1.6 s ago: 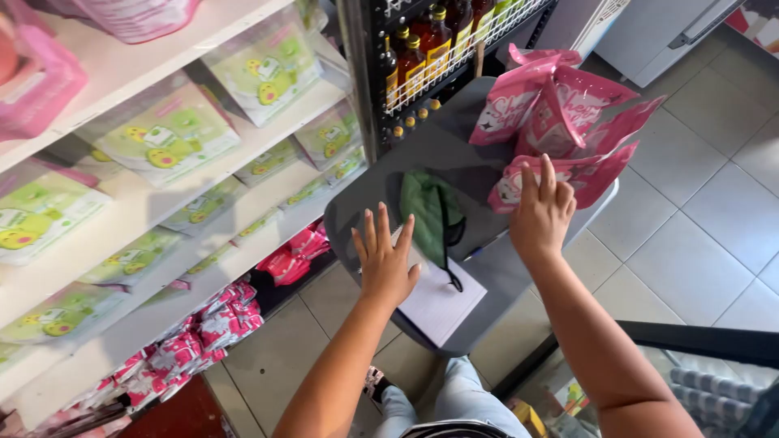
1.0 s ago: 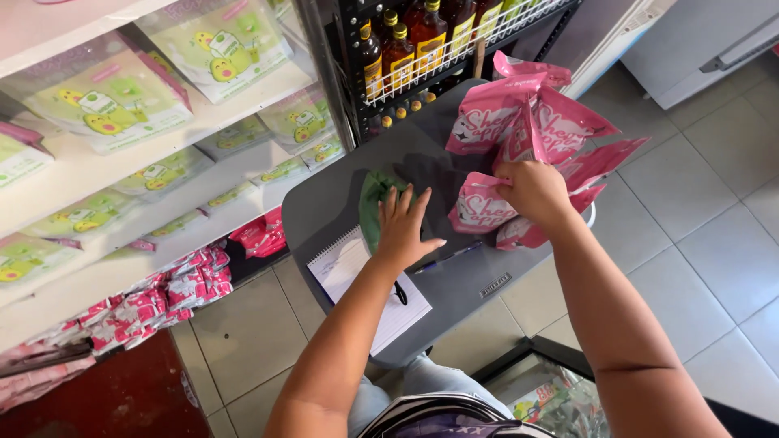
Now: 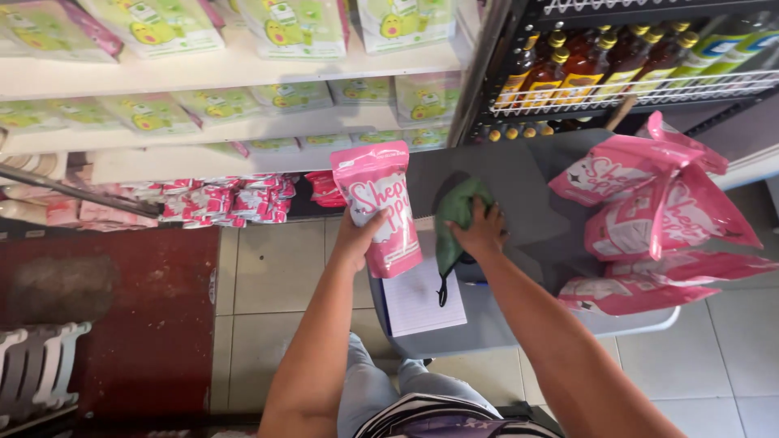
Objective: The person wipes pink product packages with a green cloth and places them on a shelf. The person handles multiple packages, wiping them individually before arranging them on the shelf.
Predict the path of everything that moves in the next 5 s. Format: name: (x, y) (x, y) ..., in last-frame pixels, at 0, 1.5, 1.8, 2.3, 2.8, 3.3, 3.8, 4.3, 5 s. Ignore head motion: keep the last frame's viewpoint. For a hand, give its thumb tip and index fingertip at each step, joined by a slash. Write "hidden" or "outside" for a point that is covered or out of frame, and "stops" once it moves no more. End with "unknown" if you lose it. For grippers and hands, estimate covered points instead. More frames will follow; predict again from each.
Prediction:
pink Shepu Appu pouch: (380, 208) (450, 228) (446, 224) (460, 205) (425, 155) (456, 181) (474, 190) (450, 192) (449, 203)
green cloth with black trim: (460, 219) (505, 186) (504, 191) (538, 177) (462, 217) (517, 208) (523, 218) (488, 210) (507, 167)
left hand: (386, 212)/(373, 197) (461, 254)/(444, 188) (463, 249)/(436, 182) (454, 217)/(441, 178) (428, 180)/(406, 162) (433, 181)/(435, 167) (444, 182)/(433, 174) (459, 212)/(443, 167) (452, 207)/(452, 191)
right hand: (447, 225)/(479, 197) (501, 167)/(512, 159) (485, 188)/(494, 170) (536, 163)/(512, 152) (442, 231)/(469, 194) (507, 197)/(500, 192) (517, 226)/(508, 207) (474, 214)/(476, 196) (491, 159)/(516, 134)

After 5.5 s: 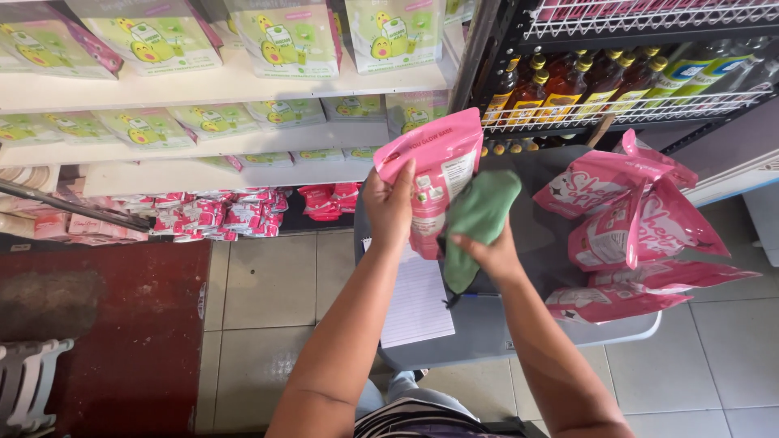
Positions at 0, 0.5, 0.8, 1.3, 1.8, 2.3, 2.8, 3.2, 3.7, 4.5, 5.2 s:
pink Shepu Appu pouch: (435, 179) (429, 181) (417, 179) (446, 203) (438, 195) (393, 171) (388, 180) (380, 186) (381, 170) (388, 168) (398, 154)
green cloth with black trim: (477, 221) (491, 232) (493, 228) (484, 237) (486, 216) (491, 222) (437, 239) (424, 236) (435, 259) (453, 238) (447, 263)
left hand: (409, 165)/(408, 159) (411, 168)/(405, 161) (420, 187)/(400, 167) (425, 189)/(399, 179) (430, 210)/(425, 179) (397, 192)/(384, 177) (383, 190)/(380, 184) (379, 193)/(367, 190) (389, 188)/(368, 176) (397, 181)/(372, 170) (407, 174)/(390, 160)
right hand: (456, 238)/(477, 197) (475, 233)/(481, 213) (478, 221)/(483, 210) (486, 235)/(462, 233) (478, 204)/(474, 194) (485, 216)/(510, 192) (443, 250)/(442, 218) (443, 253)/(433, 221) (439, 244)/(443, 222) (461, 240)/(461, 208) (451, 249)/(455, 221)

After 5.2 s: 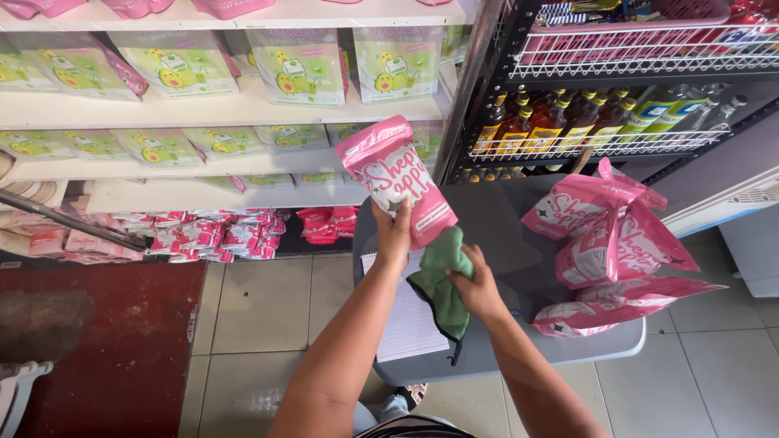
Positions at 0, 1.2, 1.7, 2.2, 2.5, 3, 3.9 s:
pink Shepu Appu pouch: (398, 180) (426, 122) outside hidden hidden hidden hidden
green cloth with black trim: (444, 280) (487, 271) stops
left hand: (406, 199)/(390, 185) (407, 169)/(376, 125) outside unknown
right hand: (446, 272)/(451, 246) (423, 201)/(447, 162) outside unknown

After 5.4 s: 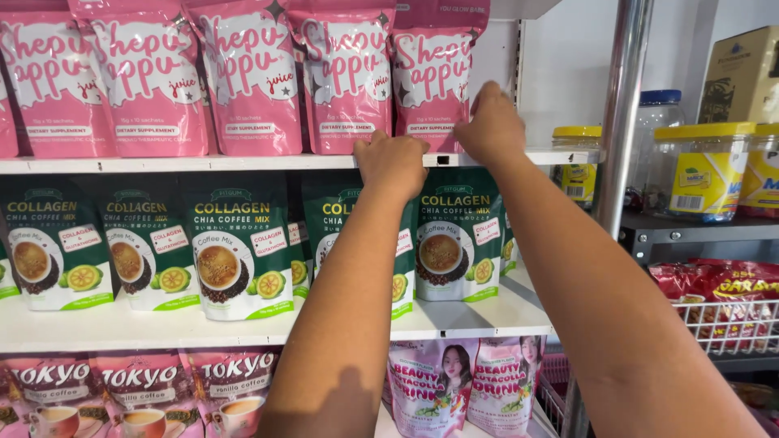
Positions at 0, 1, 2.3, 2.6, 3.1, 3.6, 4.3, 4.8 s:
left hand: (421, 173)/(426, 152) (457, 437)/(439, 390) outside outside outside outside outside outside
right hand: (460, 124)/(481, 106) outside/(490, 413) outside outside outside outside outside outside

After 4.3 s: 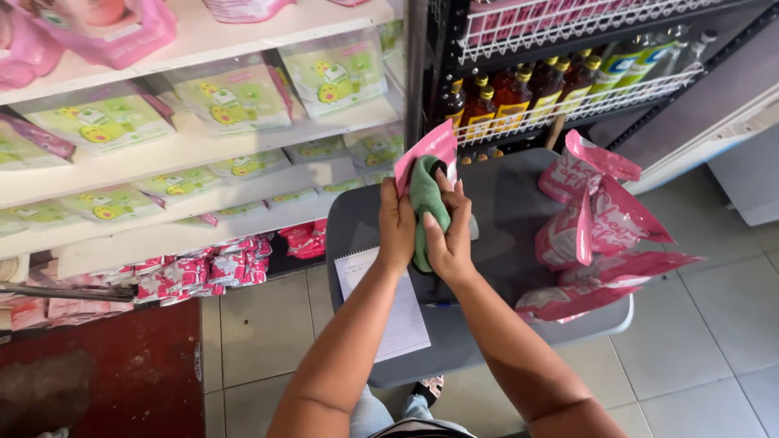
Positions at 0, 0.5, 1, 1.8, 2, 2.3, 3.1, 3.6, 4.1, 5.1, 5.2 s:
pink Shepu Appu pouch: (428, 162) (407, 195) (412, 223) (417, 230) (425, 213) (401, 188) (406, 233) (391, 214) (393, 197) (371, 178) (366, 180)
green cloth with black trim: (427, 204) (439, 181) (448, 168) (460, 236) (470, 199) (425, 207) (433, 178) (419, 209) (448, 231) (473, 208) (452, 195)
left hand: (404, 193)/(407, 179) (400, 201)/(404, 193) (408, 198)/(414, 188) (384, 186)/(389, 194) (416, 202)/(380, 183) (441, 224)/(411, 167) (392, 213)/(409, 207) (366, 201)/(386, 194) (345, 180)/(372, 171) (374, 198)/(383, 187) (365, 194)/(374, 184)
right hand: (433, 211)/(445, 199) (433, 182)/(458, 162) (442, 165)/(458, 151) (441, 209)/(446, 193) (446, 195)/(456, 183) (415, 229)/(431, 205) (430, 187)/(446, 166) (415, 226)/(423, 200) (455, 213)/(456, 199) (493, 189)/(488, 180) (469, 196)/(467, 181)

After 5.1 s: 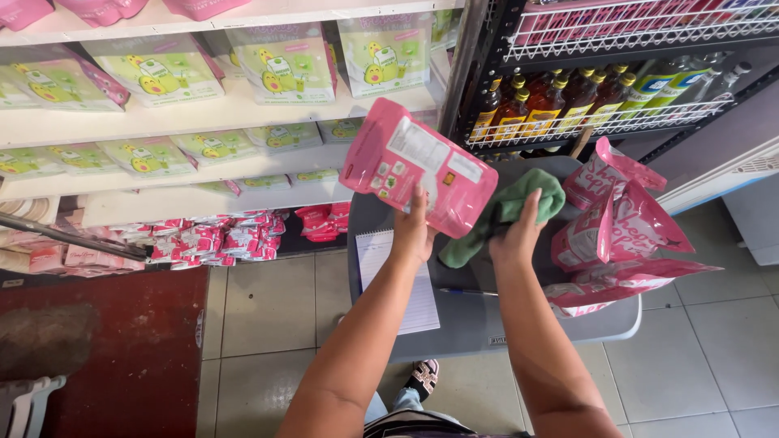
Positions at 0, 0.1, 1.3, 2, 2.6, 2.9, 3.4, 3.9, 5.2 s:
pink Shepu Appu pouch: (419, 168) (415, 169) (387, 181) (379, 184) (384, 185) (383, 191) (383, 182) (398, 183) hidden
green cloth with black trim: (511, 209) (492, 195) (457, 204) (460, 231) (444, 227) (461, 241) (447, 222) (457, 256) hidden
left hand: (417, 189)/(423, 181) (410, 183)/(415, 176) (420, 188)/(380, 186) (402, 186)/(365, 191) (410, 192)/(371, 207) (405, 195)/(366, 197) (417, 193)/(380, 191) (431, 195)/(394, 186) unknown
right hand: (535, 192)/(529, 185) (510, 197)/(508, 183) (457, 221)/(459, 209) (470, 235)/(467, 224) (450, 241)/(439, 227) (474, 236)/(471, 226) (446, 250)/(437, 229) (452, 255)/(471, 219) outside

